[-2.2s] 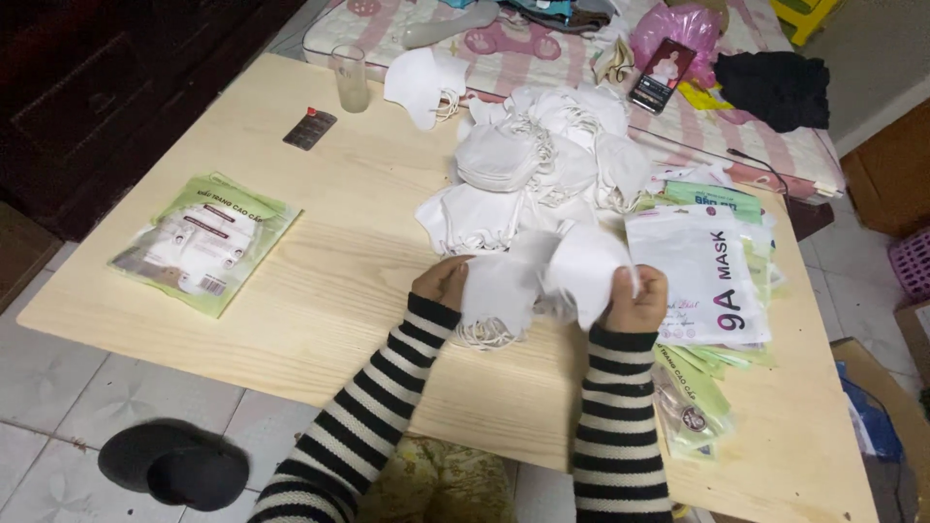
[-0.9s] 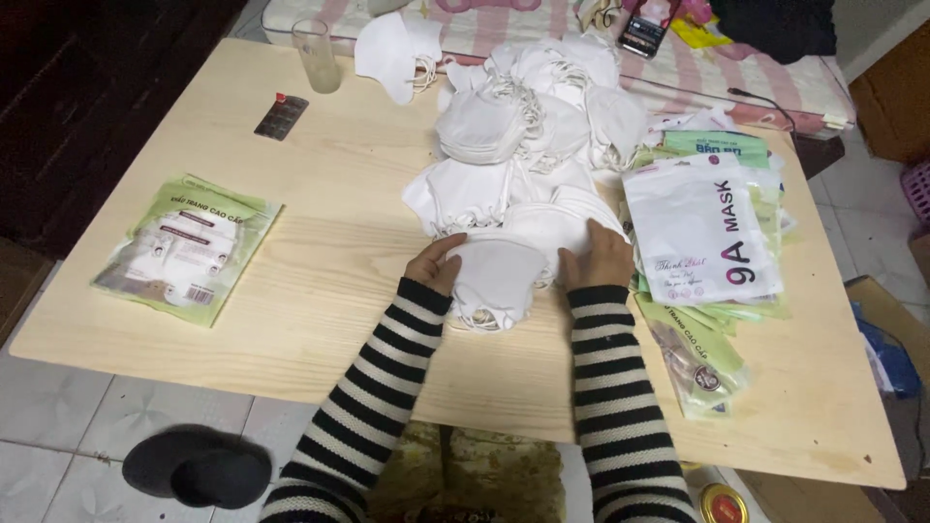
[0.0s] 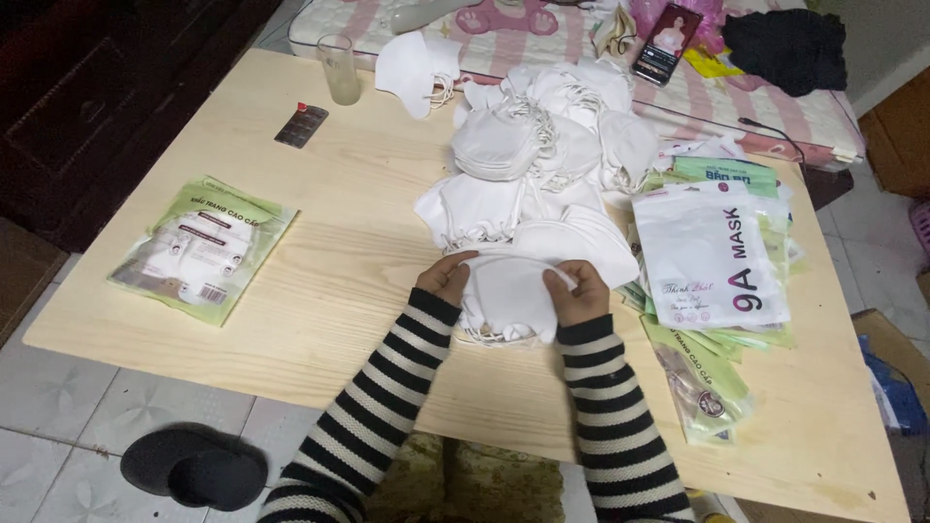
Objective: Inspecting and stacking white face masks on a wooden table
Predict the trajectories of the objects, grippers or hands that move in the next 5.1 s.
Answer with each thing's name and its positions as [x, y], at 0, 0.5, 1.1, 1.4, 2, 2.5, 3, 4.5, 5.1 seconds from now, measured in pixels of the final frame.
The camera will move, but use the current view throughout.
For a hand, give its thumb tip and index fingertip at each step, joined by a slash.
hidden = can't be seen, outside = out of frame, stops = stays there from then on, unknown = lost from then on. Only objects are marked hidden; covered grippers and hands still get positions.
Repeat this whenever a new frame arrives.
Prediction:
white face mask: hidden [577, 245] [579, 239] [591, 257] [506, 294] hidden hidden hidden hidden
white face mask: hidden hidden hidden hidden hidden hidden hidden [555, 249] [536, 282]
left hand: [458, 264]/[468, 253] [472, 270]/[480, 254] [468, 269]/[475, 255] [468, 271]/[476, 256] [467, 264]/[476, 254] [475, 270]/[482, 255] [473, 271]/[480, 257] [474, 277]/[464, 245] [475, 266]/[465, 245]
right hand: [550, 269]/[561, 267] [554, 262]/[559, 263] [579, 261]/[589, 258] [643, 256]/[654, 258] [550, 269]/[559, 269] [572, 265]/[599, 241] [605, 254]/[610, 250] [585, 257]/[593, 253] [569, 268]/[578, 262]

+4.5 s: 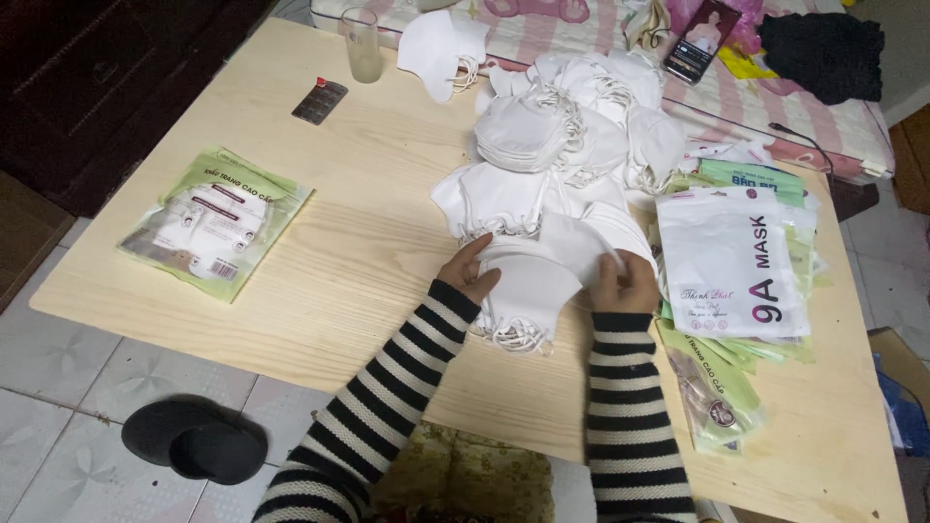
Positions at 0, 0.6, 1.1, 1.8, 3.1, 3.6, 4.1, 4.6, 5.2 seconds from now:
stack of white face masks: [523, 298] [513, 307] [501, 285] [497, 272] [511, 295] [509, 298] [512, 311] [521, 307] [518, 307]
white face mask: [575, 245] [554, 278] [501, 255] [499, 250] hidden hidden hidden hidden hidden
white face mask: hidden hidden hidden hidden [581, 259] [620, 253] [520, 301] hidden hidden
left hand: [490, 268]/[481, 234] [493, 258]/[483, 235] [453, 246]/[450, 223] [448, 247]/[449, 225] [481, 259]/[483, 243] [481, 261]/[480, 240] [494, 268]/[488, 234] [496, 273]/[490, 238] [495, 267]/[492, 241]
right hand: [605, 256]/[614, 252] [590, 266]/[600, 260] [542, 273]/[560, 257] [507, 297]/[540, 253] [599, 265]/[631, 233] [656, 262]/[665, 258] [540, 282]/[545, 276] [589, 258]/[632, 229] [603, 258]/[615, 252]

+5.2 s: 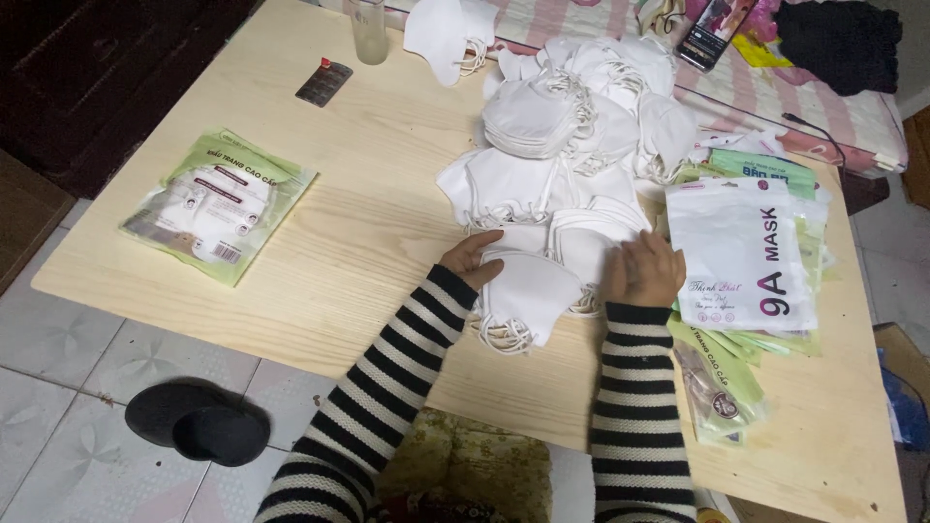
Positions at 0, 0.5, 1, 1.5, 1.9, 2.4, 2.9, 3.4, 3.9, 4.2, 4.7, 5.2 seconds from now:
stack of white face masks: [525, 298] [510, 298] [520, 303] [526, 301] [522, 302] [522, 301] [521, 303] [521, 299] [516, 288] [515, 287] [499, 296] [521, 296]
white face mask: [590, 251] [569, 283] [524, 291] hidden hidden hidden hidden hidden hidden hidden hidden hidden
white face mask: hidden hidden [597, 248] [597, 248] [590, 253] [605, 255] [528, 292] hidden hidden hidden hidden hidden
white face mask: hidden hidden hidden hidden hidden hidden [599, 247] [599, 247] [589, 252] [616, 245] [538, 286] [523, 289]
left hand: [502, 258]/[500, 230] [501, 256]/[497, 231] [504, 263]/[496, 230] [503, 261]/[498, 230] [496, 261]/[511, 252] [503, 274]/[513, 266] [510, 257]/[507, 256] [499, 259]/[498, 257] [491, 247]/[495, 237] [488, 245]/[497, 236] [485, 244]/[486, 212] [494, 257]/[490, 222]
right hand: [612, 250]/[625, 244] [591, 259]/[603, 251] [552, 270]/[559, 265] [593, 260]/[645, 223] [606, 259]/[632, 240] [656, 251]/[663, 250] [565, 275]/[569, 267] [598, 259]/[642, 228] [607, 254]/[632, 237] [666, 252]/[674, 254] [576, 258]/[582, 256] [568, 257]/[571, 256]

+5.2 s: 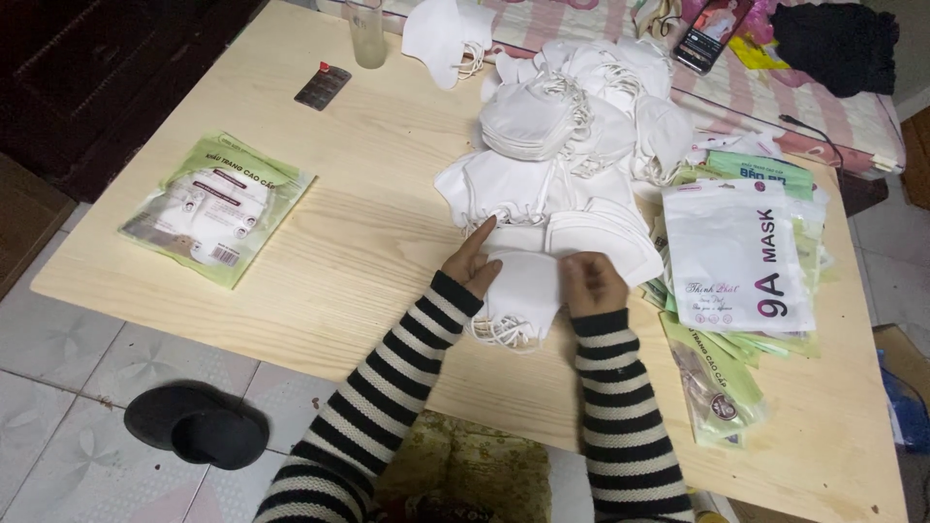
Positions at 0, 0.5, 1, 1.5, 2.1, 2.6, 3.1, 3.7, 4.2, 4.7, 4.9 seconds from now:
stack of white face masks: [519, 298] [521, 297] [521, 297] [507, 314] [502, 320] [502, 320] [502, 320] [519, 308] [519, 305] [503, 314] [504, 319]
white face mask: [599, 243] [599, 243] [616, 246] [536, 283] [530, 275] [531, 276] [525, 297] [530, 295] hidden hidden hidden
white face mask: hidden hidden hidden [592, 251] [592, 251] [592, 251] [592, 251] [592, 251] [587, 249] [554, 293] [536, 296]
left hand: [492, 259]/[487, 224] [496, 258]/[505, 248] [494, 256]/[503, 249] [496, 254]/[505, 246] [487, 254]/[494, 244] [488, 255]/[492, 244] [498, 256]/[504, 244] [496, 266]/[500, 249] [496, 265]/[498, 249] [497, 259]/[494, 234] [503, 264]/[494, 233]
right hand: [565, 259]/[568, 257] [594, 263]/[628, 237] [655, 251]/[667, 258] [564, 269]/[573, 267] [614, 369]/[631, 373] unknown

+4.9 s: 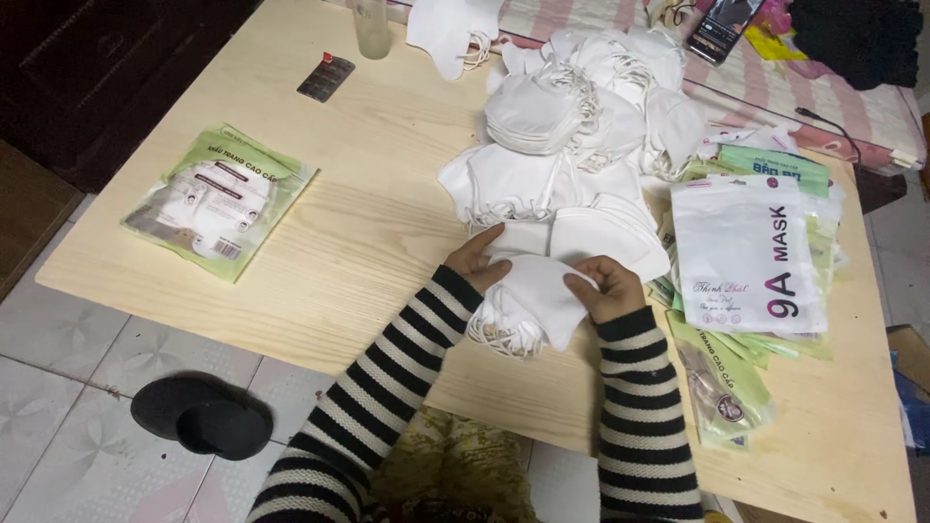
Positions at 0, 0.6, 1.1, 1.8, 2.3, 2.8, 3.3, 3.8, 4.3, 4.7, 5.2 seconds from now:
stack of white face masks: [509, 317] [527, 305] [526, 303] [526, 300] [530, 300] [529, 301] [527, 304] [531, 303] [531, 302] [520, 307] [531, 302]
white face mask: [603, 240] [603, 240] [622, 239] [535, 289] hidden hidden hidden hidden hidden hidden hidden
white face mask: hidden hidden hidden [602, 239] [602, 239] [610, 249] [536, 291] hidden hidden hidden hidden
white face mask: hidden hidden hidden hidden hidden hidden [602, 240] [602, 240] [596, 245] [585, 264] [538, 293]
right hand: [567, 277]/[576, 268] [597, 265]/[632, 234] [640, 251]/[654, 256] [589, 256]/[600, 250] [601, 264]/[636, 233] [654, 251]/[661, 252] [580, 271]/[584, 268] [604, 262]/[635, 237] [632, 249]/[639, 246] [611, 264]/[622, 259] [605, 256]/[627, 241]

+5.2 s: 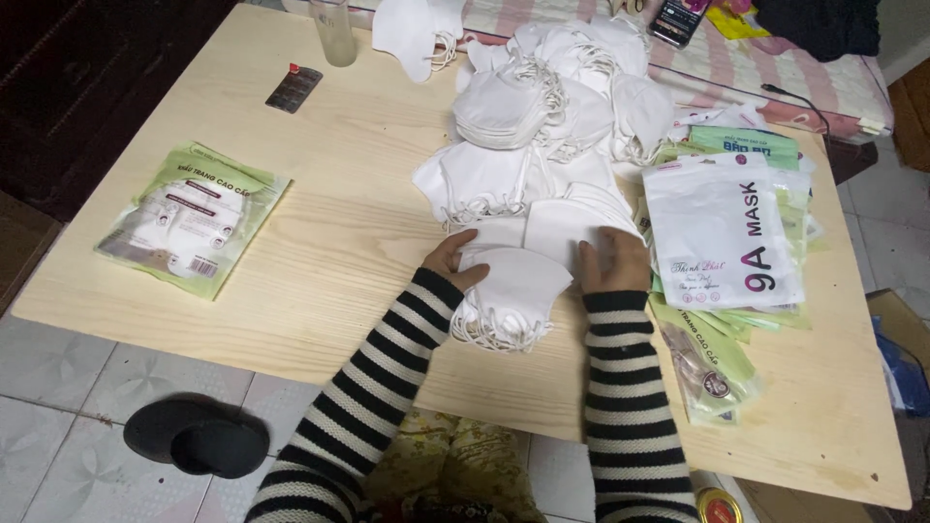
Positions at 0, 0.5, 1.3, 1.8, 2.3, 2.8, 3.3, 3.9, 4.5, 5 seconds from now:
white face mask: [567, 230] [568, 230] [615, 238] [508, 287] hidden hidden hidden hidden hidden hidden
white face mask: hidden hidden hidden [572, 229] [572, 229] [571, 230] [604, 242] [504, 271] [510, 273] hidden
white face mask: hidden hidden hidden hidden hidden hidden hidden [595, 225] [596, 243] [512, 280]
left hand: [489, 263]/[475, 232] [489, 263]/[474, 232] [486, 266]/[472, 232] [486, 253]/[474, 229] [489, 272]/[484, 228] [489, 268]/[482, 228] [483, 259]/[488, 237] [484, 248]/[484, 241] [490, 251]/[489, 242] [497, 252]/[501, 246]
right hand: [581, 244]/[601, 228] [576, 254]/[595, 238] [621, 239]/[633, 232] [541, 291]/[543, 284] [570, 246]/[586, 237] [575, 252]/[584, 242] [601, 257]/[605, 240] [562, 275]/[561, 259] [626, 238]/[632, 237] [532, 264]/[542, 254]

